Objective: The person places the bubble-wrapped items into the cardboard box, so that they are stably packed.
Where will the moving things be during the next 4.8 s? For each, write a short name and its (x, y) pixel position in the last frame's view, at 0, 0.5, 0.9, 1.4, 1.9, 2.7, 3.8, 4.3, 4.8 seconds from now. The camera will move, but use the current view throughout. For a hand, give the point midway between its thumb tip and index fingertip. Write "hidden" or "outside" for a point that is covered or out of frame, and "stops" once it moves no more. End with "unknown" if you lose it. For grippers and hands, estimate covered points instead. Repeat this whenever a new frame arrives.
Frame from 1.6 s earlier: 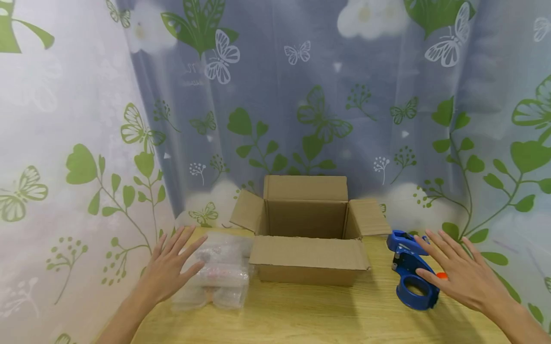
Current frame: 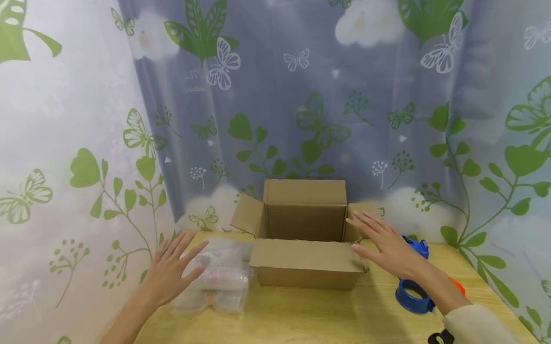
bubble-wrapped pink and white bottle: (219, 279) (219, 279) (219, 279) (219, 279) (218, 277) (220, 274) (230, 224) (269, 204) (305, 221)
left hand: (210, 251) (210, 254) (212, 256) (214, 271) (213, 274) (215, 268) (222, 221) (259, 201) (289, 213)
right hand: (346, 230) (335, 240) (338, 238) (340, 235) stops

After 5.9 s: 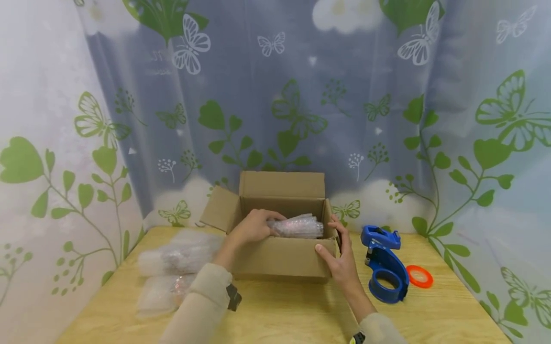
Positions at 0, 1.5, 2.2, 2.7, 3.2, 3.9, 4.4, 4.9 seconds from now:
flat bubble-wrapped dark item: (174, 260) (174, 260) (174, 260) (174, 260) (174, 260) (185, 256) (183, 252) (170, 240)
left hand: (283, 225) (271, 218) (218, 236) (188, 242) (178, 241) (182, 251) (177, 251) (164, 239)

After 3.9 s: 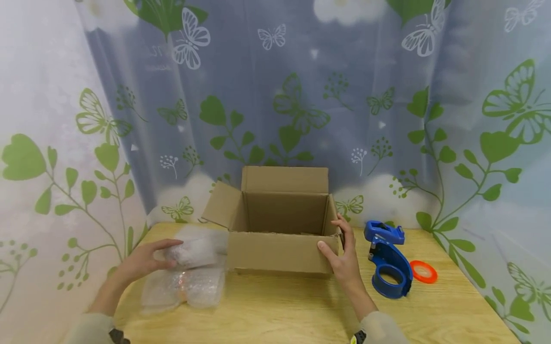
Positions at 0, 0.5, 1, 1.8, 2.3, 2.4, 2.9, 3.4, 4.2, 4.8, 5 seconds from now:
flat bubble-wrapped dark item: (184, 253) (181, 250) (169, 237) (166, 209) (203, 190) (220, 187) (268, 190) (289, 204) (292, 211) (288, 216) (288, 217)
left hand: (185, 247) (180, 247) (167, 235) (162, 211) (193, 193) (208, 190) (256, 191) (279, 201) (283, 209) stops

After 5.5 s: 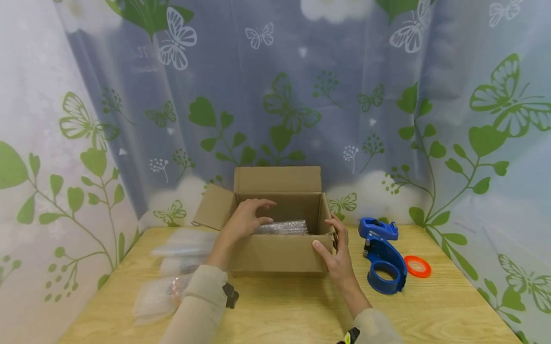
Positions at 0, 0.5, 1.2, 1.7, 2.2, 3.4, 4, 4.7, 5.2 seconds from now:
wide bubble-wrapped bundle with orange band: (173, 292) (173, 292) (173, 292) (173, 292) (173, 292) (173, 292) (170, 291) (173, 290) (164, 281)
left hand: (274, 211) (274, 210) (268, 206) (251, 222) (222, 240) (184, 273) (190, 281) (187, 277) (180, 263)

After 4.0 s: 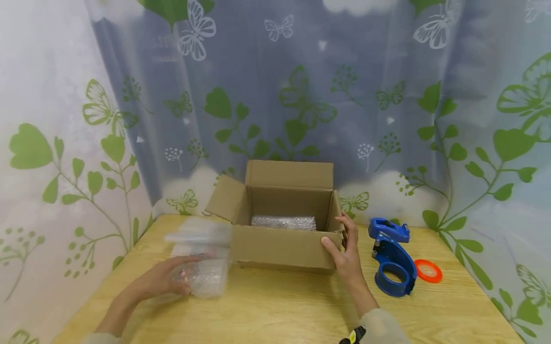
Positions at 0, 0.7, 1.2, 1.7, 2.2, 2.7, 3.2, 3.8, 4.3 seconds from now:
wide bubble-wrapped bundle with orange band: (186, 278) (189, 277) (186, 267) (202, 247) (243, 224) (274, 210) (288, 213) (289, 218) (285, 221)
left hand: (200, 269) (198, 265) (192, 251) (201, 227) (237, 209) (272, 200) (292, 203) (291, 213) (291, 212)

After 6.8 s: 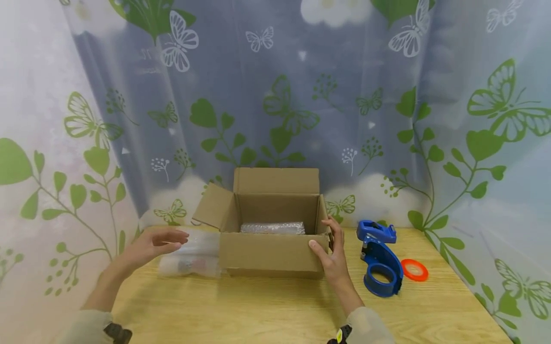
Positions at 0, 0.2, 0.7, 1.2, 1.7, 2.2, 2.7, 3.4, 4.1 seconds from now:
bubble-wrapped tube with red and gray label: (191, 267) (191, 267) (191, 267) (191, 264) (195, 273) (196, 276) (189, 274) (169, 263) (230, 217)
left hand: (189, 237) (192, 244) (195, 251) (196, 256) (199, 267) (197, 271) (187, 268) (169, 248) (226, 210)

